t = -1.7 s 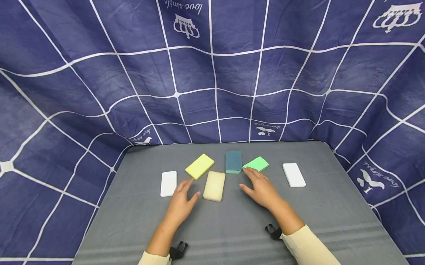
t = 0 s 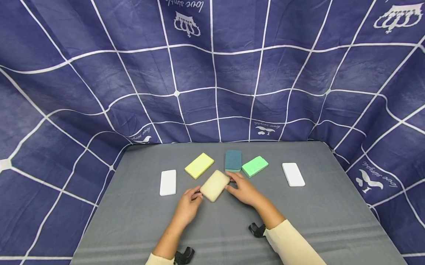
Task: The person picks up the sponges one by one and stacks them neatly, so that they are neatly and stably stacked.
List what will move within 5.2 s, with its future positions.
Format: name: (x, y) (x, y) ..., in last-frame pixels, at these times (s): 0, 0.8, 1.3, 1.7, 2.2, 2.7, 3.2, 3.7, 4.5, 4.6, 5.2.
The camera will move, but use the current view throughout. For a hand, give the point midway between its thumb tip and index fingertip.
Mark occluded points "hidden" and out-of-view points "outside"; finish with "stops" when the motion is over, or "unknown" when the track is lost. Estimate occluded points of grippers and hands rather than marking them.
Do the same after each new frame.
beige sponge: (215, 185) (219, 187) (223, 188) stops
left hand: (198, 194) (201, 190) (206, 191) (207, 193) stops
right hand: (223, 181) (230, 185) (233, 188) (234, 189) (234, 189) (243, 179) (254, 170) (261, 163) (259, 167) (259, 169) (260, 176)

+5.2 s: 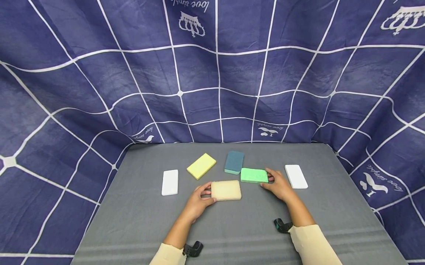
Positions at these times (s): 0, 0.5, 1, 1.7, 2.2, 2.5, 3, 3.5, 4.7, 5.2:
bright green sponge: (254, 175) (253, 178) (254, 178) (252, 176) (243, 179) (236, 182) (229, 185) stops
right hand: (263, 178) (263, 183) (265, 183) (263, 181) (253, 183) (246, 185) (238, 188) (235, 188) stops

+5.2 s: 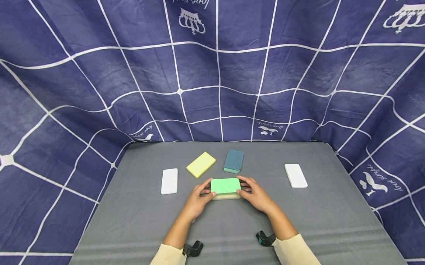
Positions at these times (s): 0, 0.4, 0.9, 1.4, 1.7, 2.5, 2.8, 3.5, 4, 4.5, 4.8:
dark teal scouring sponge: (234, 160) (234, 160) (234, 160) (234, 161) (237, 160) (244, 161) (243, 161) (241, 164) (240, 160) (237, 160) (233, 166)
right hand: (235, 185) (235, 176) (234, 168) (237, 168) (238, 167) (246, 164) (246, 165) (241, 172) (242, 167) (241, 166) (239, 171)

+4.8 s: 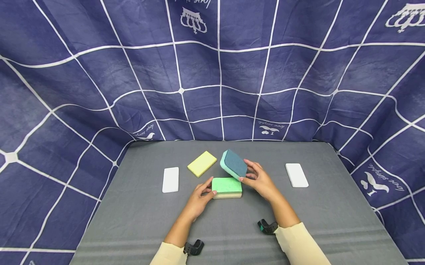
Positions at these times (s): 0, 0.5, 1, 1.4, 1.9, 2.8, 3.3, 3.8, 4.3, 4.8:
bright green sponge: (227, 185) (225, 188) (226, 192) stops
dark teal scouring sponge: (234, 165) (230, 174) (227, 180) stops
left hand: (212, 186) (211, 187) (212, 187) (211, 187) (214, 183) (214, 183) (206, 177) (193, 172) (189, 172) (189, 172)
right hand: (240, 171) (237, 178) (234, 182) stops

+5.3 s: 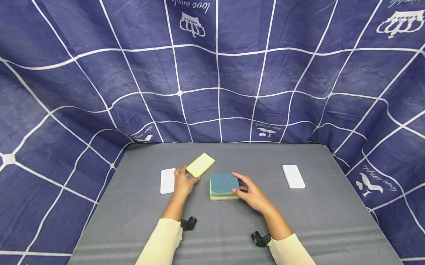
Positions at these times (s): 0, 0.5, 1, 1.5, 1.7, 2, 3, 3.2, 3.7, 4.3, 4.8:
dark teal scouring sponge: (224, 183) (225, 184) (225, 183) (225, 183) (225, 185) (225, 190) stops
yellow sponge: (201, 165) (200, 165) (204, 161) (213, 167) (217, 171) (222, 177) stops
left hand: (189, 174) (189, 173) (190, 168) (197, 172) (201, 175) (206, 179) stops
right hand: (230, 184) (230, 184) (231, 183) (231, 183) (231, 183) (232, 184) (234, 179) (233, 179) (233, 180) (238, 176) (255, 170)

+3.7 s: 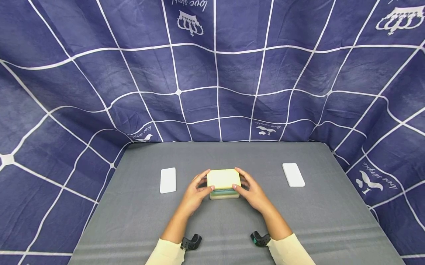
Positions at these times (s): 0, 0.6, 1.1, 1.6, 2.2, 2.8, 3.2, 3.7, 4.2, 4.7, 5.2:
white sponge: (294, 174) (294, 174) (294, 174) (294, 174) (294, 174) (293, 174) (293, 174) (292, 174) (288, 169) (272, 163) (259, 162)
right hand: (232, 179) (237, 175) (255, 169) (272, 168) (289, 171) (297, 177) (297, 180) (297, 181) (293, 176) (278, 171) (267, 169)

